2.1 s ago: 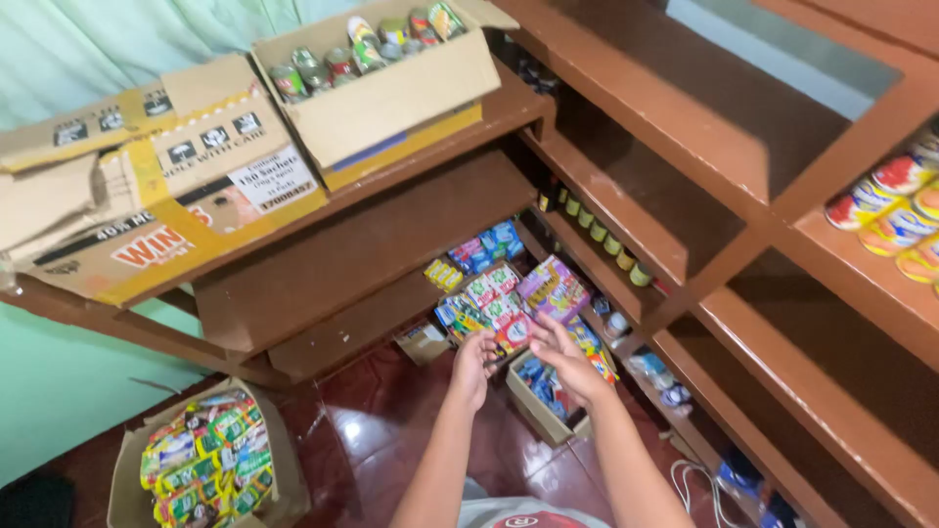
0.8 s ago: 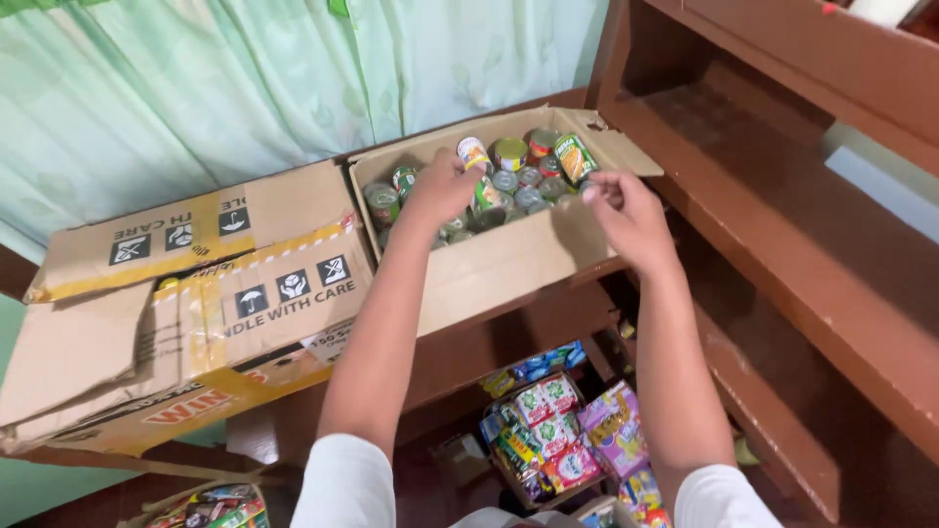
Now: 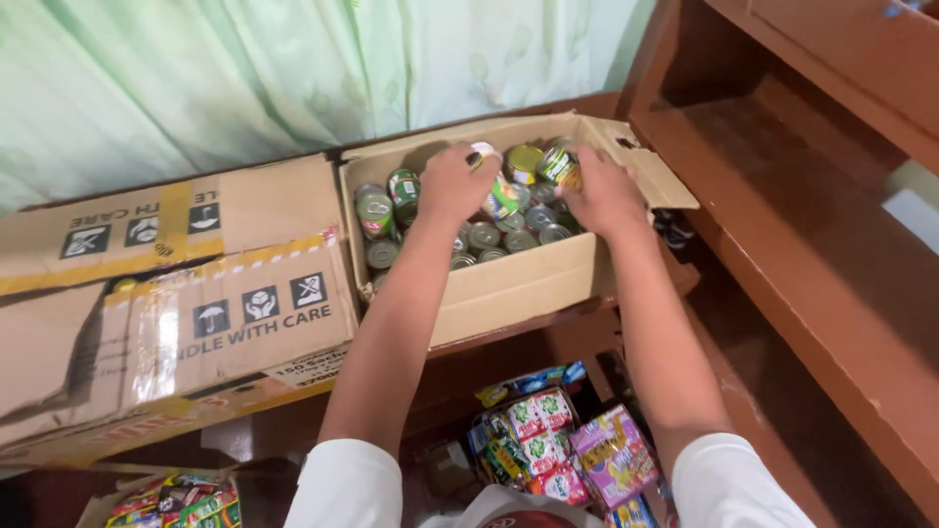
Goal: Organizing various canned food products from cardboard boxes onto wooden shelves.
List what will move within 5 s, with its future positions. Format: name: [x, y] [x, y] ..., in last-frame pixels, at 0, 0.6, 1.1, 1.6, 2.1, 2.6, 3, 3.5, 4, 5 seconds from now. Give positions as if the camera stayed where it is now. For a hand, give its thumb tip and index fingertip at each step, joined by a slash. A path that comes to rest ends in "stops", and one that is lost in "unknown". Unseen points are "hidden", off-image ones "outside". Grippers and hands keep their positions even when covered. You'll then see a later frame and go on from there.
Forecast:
green Fresca tuna can with orange picture: [559, 166] [538, 159] [561, 154] [564, 161] [606, 165] [681, 424] outside outside outside hidden
green Fresca tuna can with pale picture: [500, 195] [495, 180] [510, 199] [514, 208] [526, 172] [637, 388] outside outside outside outside
left hand: [497, 160]/[478, 158] [476, 132]/[466, 143] [528, 200]/[504, 178] [524, 225]/[515, 186] [555, 185]/[528, 153] [668, 381]/[659, 356] outside outside outside outside
right hand: [561, 192]/[571, 148] [530, 168]/[547, 141] [546, 150]/[560, 129] [580, 129]/[558, 140] [646, 144]/[603, 147] [703, 412]/[697, 386] outside outside unknown

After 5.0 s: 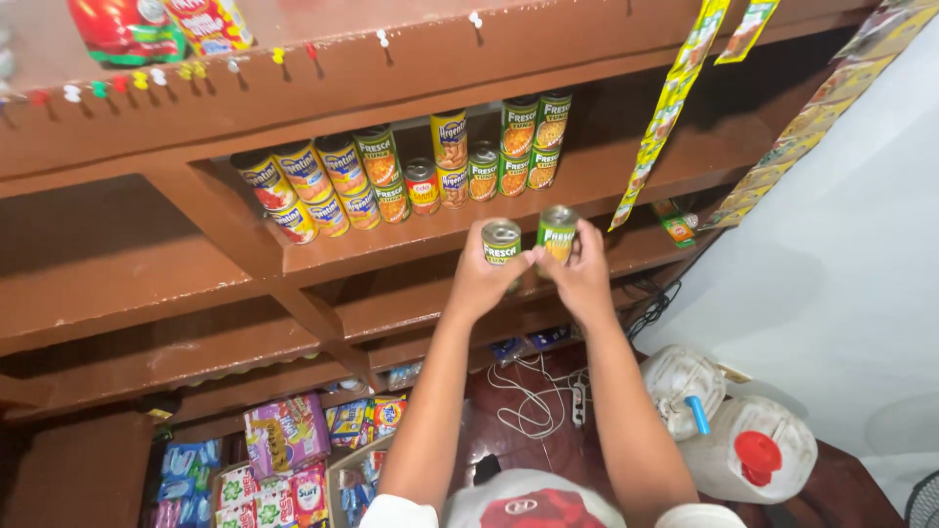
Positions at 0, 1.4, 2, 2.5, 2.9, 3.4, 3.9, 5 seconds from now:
green Fresca tuna can with orange picture: [556, 238] [609, 151] stops
green Fresca tuna can with pale picture: [502, 252] [564, 207] [561, 193] [540, 148] [509, 148] [506, 147] [506, 146] [490, 148]
green Fresca tuna can: [483, 173] [483, 173] [493, 179] [496, 191] [496, 199] [499, 199] [504, 193] [495, 193]
left hand: [530, 256]/[509, 228] [514, 185]/[516, 176] [515, 179]/[510, 175] [521, 197]/[494, 183] [524, 200]/[485, 190] [521, 201]/[489, 187] [519, 202]/[488, 188] [502, 208]/[475, 204]
right hand: [538, 250]/[562, 219] [552, 227]/[566, 171] [552, 214]/[567, 161] [531, 168]/[553, 109] [498, 168]/[519, 108] [493, 172]/[517, 115] [521, 182]/[528, 163] [597, 161]/[617, 146]

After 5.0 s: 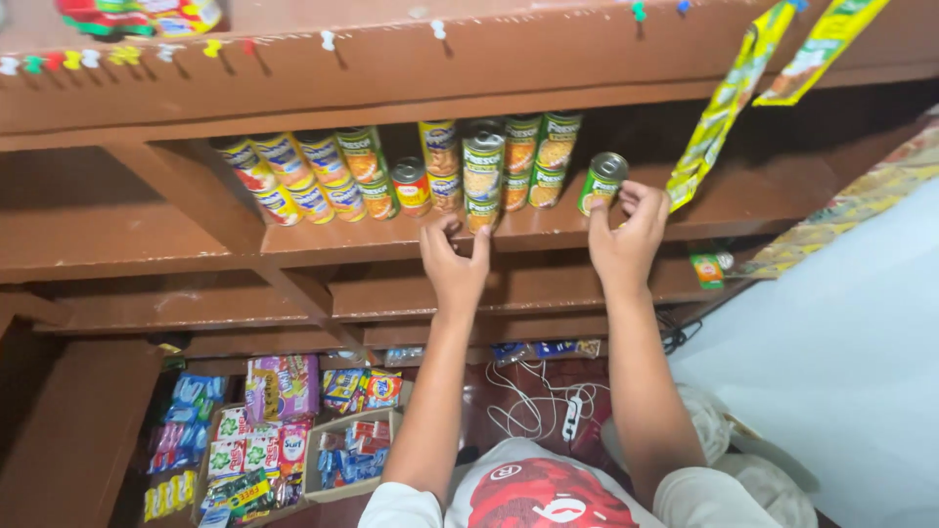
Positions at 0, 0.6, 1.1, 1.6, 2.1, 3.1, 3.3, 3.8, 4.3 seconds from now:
green Fresca tuna can with orange picture: [602, 185] [602, 185] [602, 185] [602, 185] [602, 185] [602, 185] [621, 190] [608, 173] [601, 168]
green Fresca tuna can with pale picture: [483, 164] [496, 162] [496, 150] [495, 148] [502, 140] stops
green Fresca tuna can: [481, 214] [495, 208] [493, 197] [493, 192] [500, 187] stops
left hand: [485, 231]/[457, 223] [482, 226]/[475, 218] [483, 217]/[478, 214] [483, 215]/[477, 211] [486, 218]/[480, 213] [539, 234]/[535, 234] [608, 235]/[590, 202] [602, 236]/[594, 209] [604, 232]/[590, 188]
right hand: [600, 200]/[626, 187] [498, 227]/[514, 220] [495, 219]/[511, 215] [496, 216]/[510, 212] [496, 212]/[508, 217] [605, 213]/[666, 183] [600, 226]/[653, 181] [593, 197]/[618, 176] [594, 202]/[611, 171]

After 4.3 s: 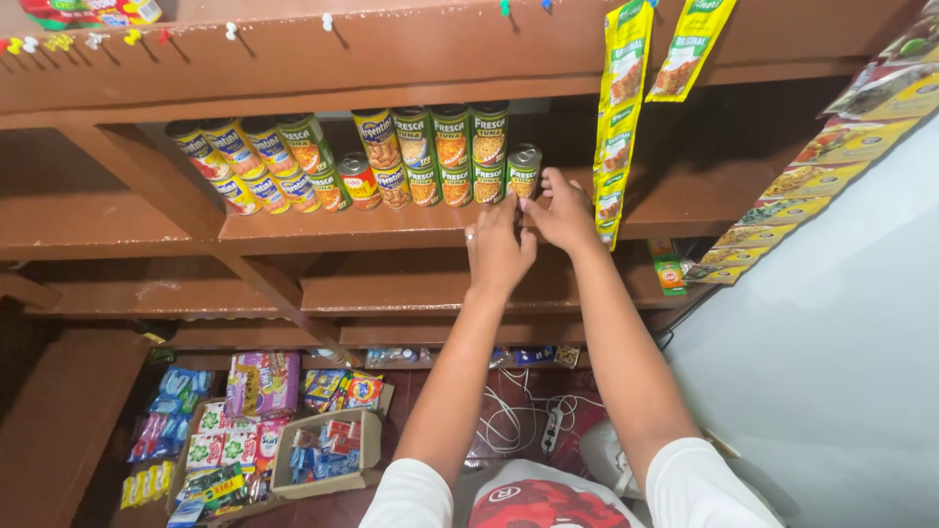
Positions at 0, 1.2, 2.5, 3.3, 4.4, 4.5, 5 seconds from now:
green Fresca tuna can with orange picture: [522, 173] [542, 175] hidden hidden hidden hidden hidden
left hand: [526, 233]/[511, 192] [471, 340]/[470, 323] outside outside outside outside outside
right hand: [523, 205]/[540, 177] [478, 358]/[472, 327] outside [47, 502]/[51, 525] outside outside outside

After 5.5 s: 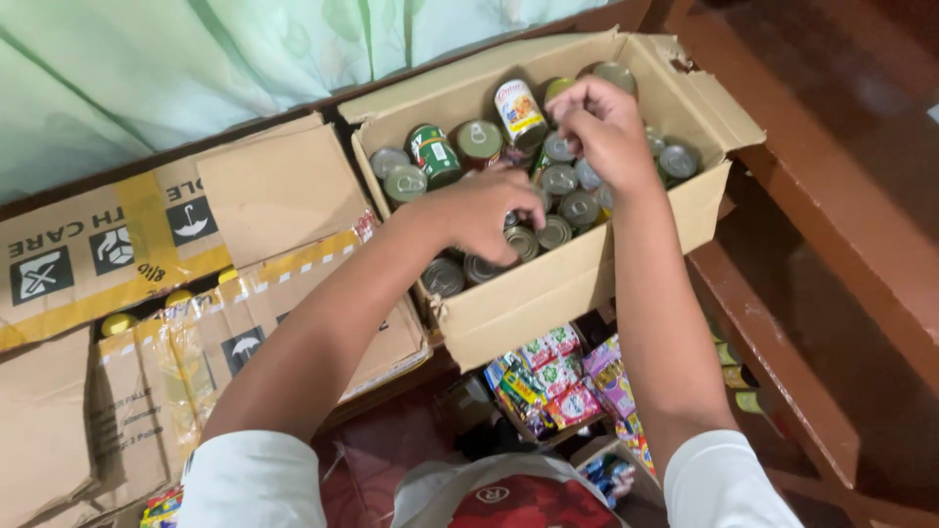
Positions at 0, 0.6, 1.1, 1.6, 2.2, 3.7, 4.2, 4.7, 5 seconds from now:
green Lucky 7 sardines can: [434, 153] [434, 153] [434, 153] hidden hidden [482, 98] [477, 100] [490, 89] [493, 90]
green Lucky 7 sardines can: [518, 243] [504, 237] [497, 240] [491, 239] hidden [507, 180] [509, 179] [507, 171] [509, 170]
left hand: [508, 259]/[533, 229] [502, 264]/[511, 226] [507, 233]/[490, 209] [454, 130]/[466, 134] [431, 99]/[434, 102] [475, 98]/[460, 54] [479, 103]/[468, 60] [486, 132]/[486, 83] [486, 136]/[488, 85]
right hand: [560, 122]/[554, 116] [540, 134]/[548, 146] [534, 165]/[525, 158] [498, 222]/[498, 194] [518, 272]/[483, 192] [499, 180]/[499, 155] [502, 171]/[504, 153] [502, 165]/[512, 138] [501, 170]/[509, 139]

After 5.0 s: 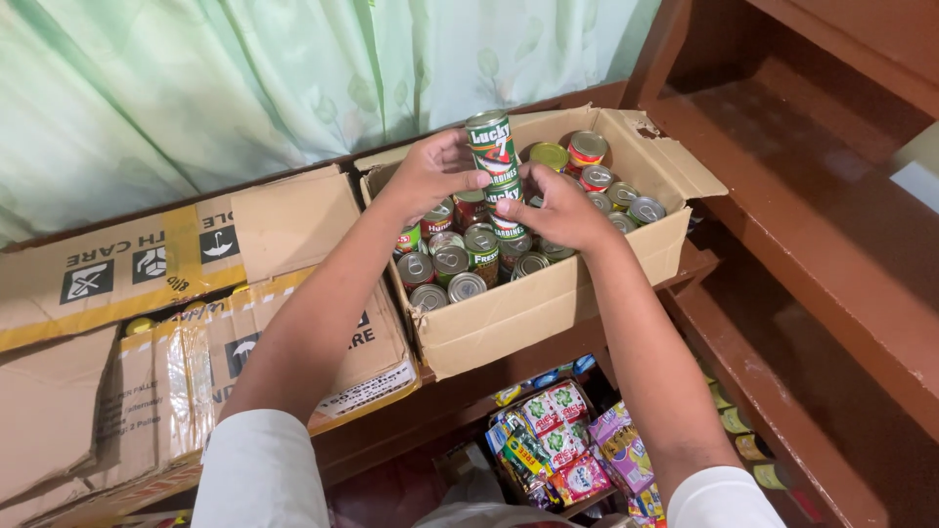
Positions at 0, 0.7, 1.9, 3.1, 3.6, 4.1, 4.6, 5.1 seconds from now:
green Lucky 7 sardines can: [493, 150] [489, 155] [509, 159] [537, 134] [536, 135] [577, 113] [712, 251] outside
green Lucky 7 sardines can: [506, 210] [513, 207] [582, 167] [555, 189] [556, 192] [571, 188] [654, 327] outside
left hand: [486, 181]/[488, 143] [486, 188]/[490, 160] [516, 184]/[493, 135] [545, 157]/[528, 122] [550, 157]/[529, 119] [562, 156]/[571, 130] [668, 298]/[691, 249] outside
right hand: [498, 206]/[506, 184] [499, 210]/[524, 175] [583, 141]/[588, 147] [535, 191]/[548, 164] [542, 173]/[560, 154] [590, 154]/[570, 141] [705, 304]/[687, 262] outside

